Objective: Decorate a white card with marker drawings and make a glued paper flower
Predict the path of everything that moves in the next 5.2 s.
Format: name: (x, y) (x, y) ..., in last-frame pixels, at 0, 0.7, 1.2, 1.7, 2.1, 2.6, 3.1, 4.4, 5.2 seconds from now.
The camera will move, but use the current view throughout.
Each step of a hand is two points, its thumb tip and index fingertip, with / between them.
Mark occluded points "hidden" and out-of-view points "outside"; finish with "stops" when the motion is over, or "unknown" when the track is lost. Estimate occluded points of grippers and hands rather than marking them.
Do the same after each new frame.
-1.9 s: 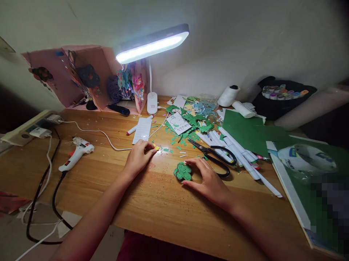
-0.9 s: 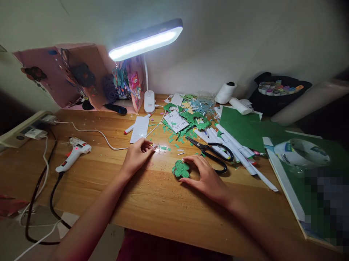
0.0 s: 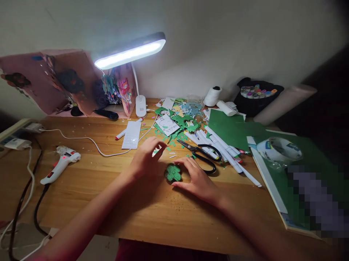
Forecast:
small pink sticker: hidden hidden (175, 159) (176, 160) (183, 157) (178, 165) (176, 170) stops
left hand: (163, 149)/(165, 150) (166, 157)/(169, 157) (171, 163)/(174, 164) (175, 165)/(176, 166) (178, 190)/(173, 161) (171, 183)/(171, 167) stops
right hand: (174, 184)/(174, 164) (180, 166)/(179, 157) (177, 164)/(175, 159) (180, 165)/(177, 161) (186, 159)/(184, 157) (182, 168)/(179, 165) (180, 173)/(180, 172) (180, 175)/(177, 174) (180, 176)/(176, 174)

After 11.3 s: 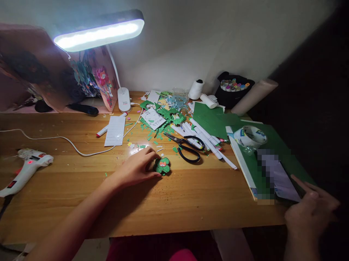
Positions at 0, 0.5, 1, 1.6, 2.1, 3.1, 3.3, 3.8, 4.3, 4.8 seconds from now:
green paper flower: (162, 166) (162, 166) (163, 166) (163, 167) (162, 166) (163, 166) (163, 166) (162, 166) (162, 162) (146, 135)
small pink sticker: (162, 164) (162, 164) (162, 164) (162, 164) (162, 164) (162, 164) (162, 164) (162, 164) (161, 160) (144, 134)
left hand: (161, 176)/(162, 162) (161, 175)/(162, 162) (161, 175)/(162, 162) (160, 176)/(161, 162) (161, 176)/(162, 162) (161, 176)/(161, 163) (160, 176)/(162, 162) (161, 179)/(162, 162) (160, 173)/(162, 159) (146, 145)/(143, 133)

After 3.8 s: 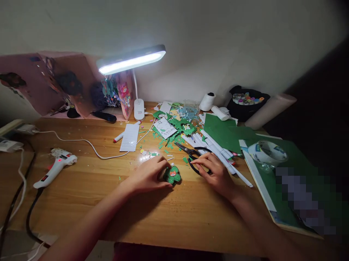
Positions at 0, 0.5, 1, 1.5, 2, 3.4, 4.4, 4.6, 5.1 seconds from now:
green paper flower: (173, 175) (172, 171) (159, 143) (156, 140) stops
small pink sticker: (173, 173) (172, 168) (158, 142) (158, 141) (157, 140) hidden hidden hidden hidden
black scissors: (195, 154) (195, 154) (196, 155) (198, 157) (253, 133) (257, 135) (214, 124) (220, 119) (220, 119)
left hand: (172, 188)/(173, 171) (171, 181)/(173, 167) (159, 153)/(158, 141) (157, 145)/(158, 135) (200, 147)/(203, 145) (172, 110)/(170, 106) (158, 158)/(165, 155) (160, 160)/(168, 158) (162, 164)/(168, 163)
right hand: (198, 165)/(192, 164) (196, 166)/(190, 166) (202, 160)/(196, 158) (205, 164)/(201, 158) (241, 141)/(236, 137) (235, 143)/(229, 140) (216, 124)/(216, 121) (233, 128)/(228, 124) (245, 154)/(240, 146)

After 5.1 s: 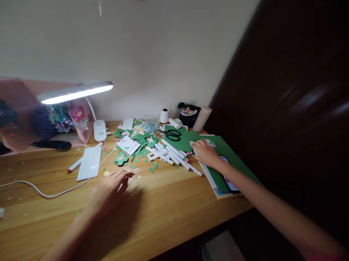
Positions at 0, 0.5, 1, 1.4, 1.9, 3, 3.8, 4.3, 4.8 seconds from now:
white card: hidden (173, 140) (173, 140) (173, 140) (173, 140) (173, 140) (143, 199) (150, 196) (153, 194)
green paper sheet: (183, 140) (176, 132) (177, 133) (175, 133) (175, 131) (181, 117) (182, 145) stops
white marker with green end: (173, 149) (159, 141) (144, 152) stops
left hand: (127, 181)/(133, 178) (127, 182)/(134, 180) (128, 183)/(135, 182) (128, 183)/(136, 183) (129, 184)/(136, 184) (124, 184)/(135, 182) (137, 193)/(134, 191) (139, 197)/(139, 185) (139, 188)/(140, 183)
right hand: (194, 153)/(190, 148) (186, 136)/(185, 136) (185, 139)/(182, 139) (179, 140)/(179, 141) (180, 137)/(178, 137) (179, 119)/(178, 121) (160, 168)/(160, 169) (166, 161)/(165, 159) (167, 157)/(170, 158)

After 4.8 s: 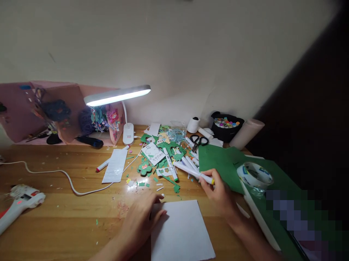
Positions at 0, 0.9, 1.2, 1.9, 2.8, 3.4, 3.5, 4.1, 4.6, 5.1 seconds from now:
green paper sheet: (220, 164) (222, 158) (223, 151) (222, 161) (222, 161) (222, 141) (221, 146) (214, 160) stops
white marker with yellow end: (194, 172) (185, 182) stops
white marker with red end: hidden hidden hidden hidden hidden (207, 164) (208, 164) (208, 160) (183, 193) (309, 244)
left hand: (162, 209)/(163, 202) (157, 200)/(162, 203) (153, 200)/(161, 200) (174, 229)/(179, 212) (162, 215)/(172, 209) (163, 213)/(171, 208) (162, 212)/(171, 208) (162, 211)/(169, 206) (167, 211)/(165, 215) outside
right hand: (200, 178)/(202, 179) (219, 176)/(210, 170) (221, 162)/(218, 162) (196, 222)/(192, 227) (221, 179)/(211, 174) (211, 153)/(206, 148) (205, 154)/(203, 151) (216, 159)/(219, 160) (200, 175)/(199, 185) (253, 240)/(251, 254)

